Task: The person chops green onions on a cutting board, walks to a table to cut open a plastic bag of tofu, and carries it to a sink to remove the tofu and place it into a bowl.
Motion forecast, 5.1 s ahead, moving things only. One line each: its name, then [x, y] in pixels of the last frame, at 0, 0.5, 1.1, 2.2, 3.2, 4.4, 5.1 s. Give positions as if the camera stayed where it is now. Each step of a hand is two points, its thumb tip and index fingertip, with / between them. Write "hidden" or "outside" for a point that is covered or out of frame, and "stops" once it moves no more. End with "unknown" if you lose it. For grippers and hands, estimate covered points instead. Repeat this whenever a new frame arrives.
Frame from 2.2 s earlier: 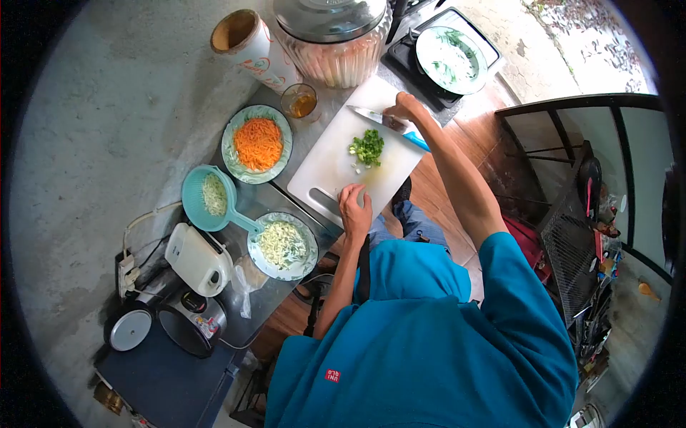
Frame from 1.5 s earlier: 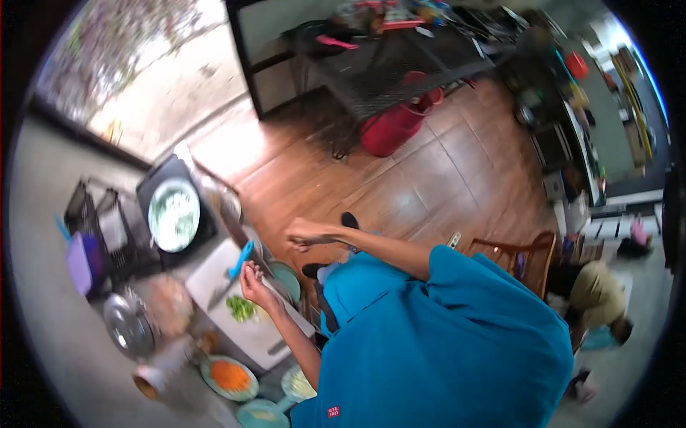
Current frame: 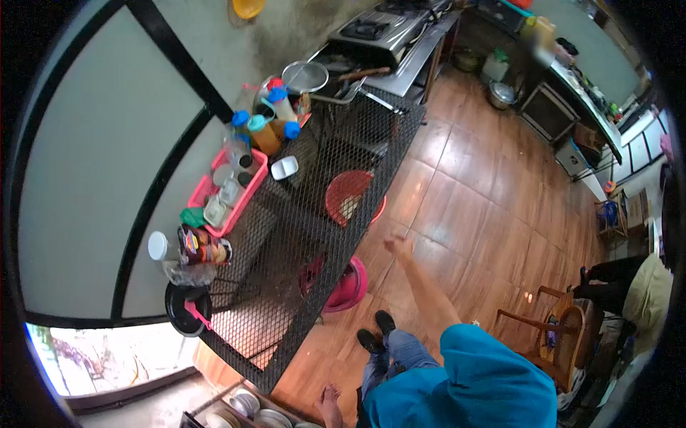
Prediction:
left hand: [327, 387]/[328, 383] [397, 264]/[397, 265] [509, 40]/[500, 35] outside outside outside outside
right hand: [386, 238]/[387, 235] [414, 214]/[407, 212] [516, 53]/[513, 52] [472, 1]/[470, 1] [452, 1]/[452, 2] outside outside

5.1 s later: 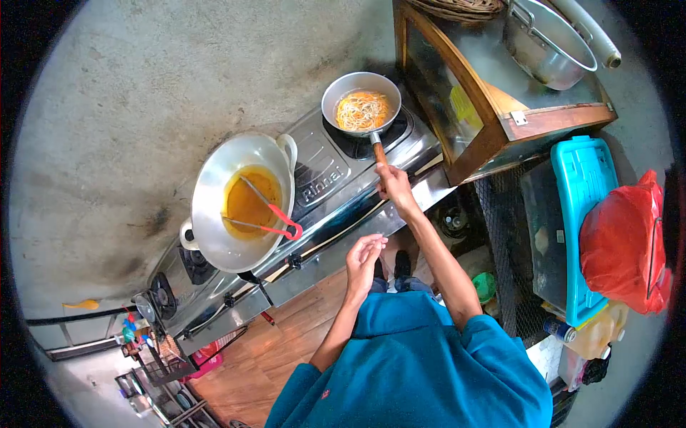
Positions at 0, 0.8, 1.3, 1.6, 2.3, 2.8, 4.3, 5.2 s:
left hand: [380, 244]/[382, 236] [383, 242]/[386, 233] [385, 242]/[386, 235] [384, 246]/[385, 238] [349, 271]/[348, 263] [294, 317]/[293, 309] outside outside
right hand: [378, 164]/[375, 173] [379, 157]/[377, 169] [384, 164]/[381, 176] [394, 165]/[387, 177] [407, 185]/[412, 179] [425, 178]/[432, 169] outside [165, 425]/[166, 425]

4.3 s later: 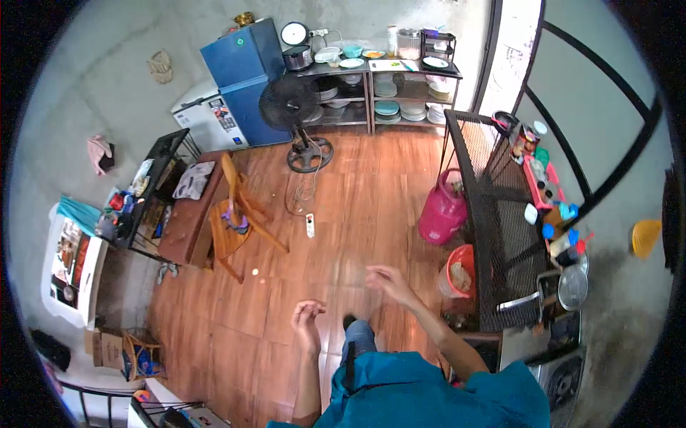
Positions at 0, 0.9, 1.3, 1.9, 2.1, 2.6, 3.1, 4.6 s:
kitchen knife with blue handle: [407, 66] [407, 66] [407, 66] [407, 66] [406, 66] [404, 63] [393, 66] [404, 64]
left hand: [311, 306]/[315, 305] [364, 85]/[367, 88] [361, 73]/[363, 75] [383, 63]/[383, 65] [382, 67]/[381, 69] [370, 76]/[369, 80] [373, 72]/[375, 76] [371, 74]/[369, 76]
right hand: [373, 277]/[367, 271] [393, 89]/[391, 91] [389, 69]/[389, 70] [407, 70]/[412, 67] [408, 72]/[411, 71] [407, 66]/[410, 69] [399, 70]/[402, 71] [409, 69]/[412, 70]

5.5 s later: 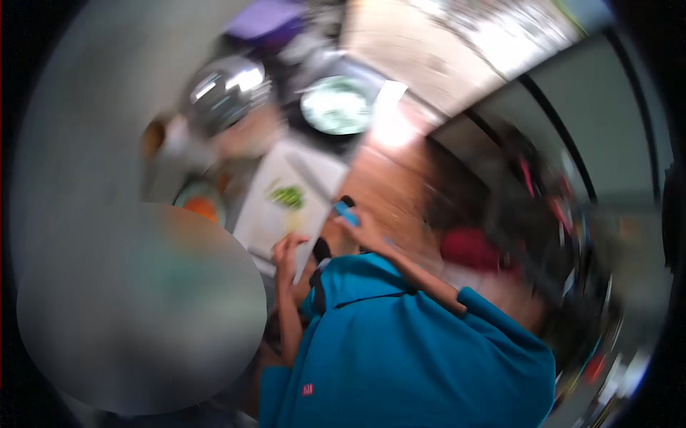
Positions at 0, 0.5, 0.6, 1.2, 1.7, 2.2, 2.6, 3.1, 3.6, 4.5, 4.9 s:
kitchen knife with blue handle: [326, 195] [465, 260] [493, 289] [533, 366] [526, 399] [515, 409] [540, 403] [527, 416] [524, 418] [542, 406] [545, 404]
left hand: [297, 235]/[306, 237] [432, 266]/[433, 257] [464, 286]/[465, 276] [522, 368]/[520, 366] [532, 391]/[529, 390] [534, 373]/[533, 371] [543, 367]/[542, 366] [547, 396]/[546, 395] [541, 399]/[540, 398] stops
right hand: [339, 219]/[342, 220] [450, 276]/[444, 270] [478, 298]/[475, 290] [518, 368]/[522, 363] [520, 396]/[519, 395] [510, 407]/[509, 407] [535, 403]/[533, 402] [525, 414]/[523, 415] [523, 416]/[521, 417] [541, 408]/[539, 408] [543, 406]/[541, 406]

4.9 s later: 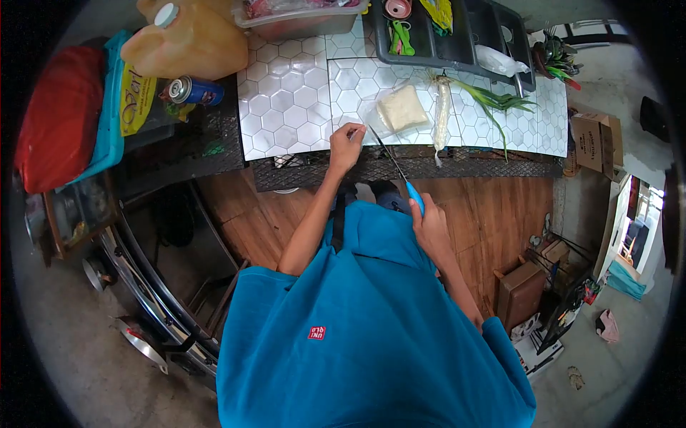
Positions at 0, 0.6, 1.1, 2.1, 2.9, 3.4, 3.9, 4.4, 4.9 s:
kitchen knife with blue handle: [397, 169] [387, 161] [375, 141] [362, 134] [426, 154] [470, 133] [470, 140] stops
left hand: [364, 129]/[363, 128] [365, 128]/[362, 128] [363, 134]/[363, 134] [352, 131]/[352, 132] [346, 140]/[344, 139] [371, 128]/[366, 129] [396, 127]/[391, 126] [400, 127]/[400, 127] [377, 137]/[374, 138]
right hand: [413, 201]/[418, 205] [400, 193]/[406, 198] [386, 172]/[392, 175] [377, 162]/[381, 165] [425, 176]/[427, 176] [466, 158]/[473, 157] [435, 135]/[439, 135] [406, 109]/[412, 113] [406, 130]/[409, 136]

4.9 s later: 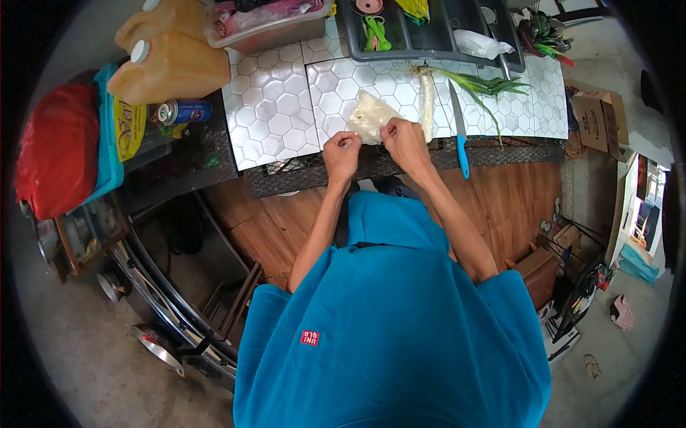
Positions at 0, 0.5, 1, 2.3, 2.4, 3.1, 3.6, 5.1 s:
block of tofu in clear plastic bag: [372, 117] [367, 123] [366, 125] [374, 128] [371, 127] [456, 138] [587, 212] [550, 131]
left hand: [358, 137]/[355, 138] [347, 163]/[344, 163] [333, 149]/[337, 151] [370, 115]/[368, 111] [371, 113]/[369, 109] [457, 121]/[455, 113] [615, 211]/[613, 200] [543, 130]/[535, 134]
right hand: [383, 127]/[388, 133] [366, 154]/[373, 156] [358, 160]/[367, 155] [393, 111]/[391, 106] [393, 111]/[389, 106] [472, 139]/[441, 109] [587, 214]/[578, 182] [555, 123]/[543, 119]

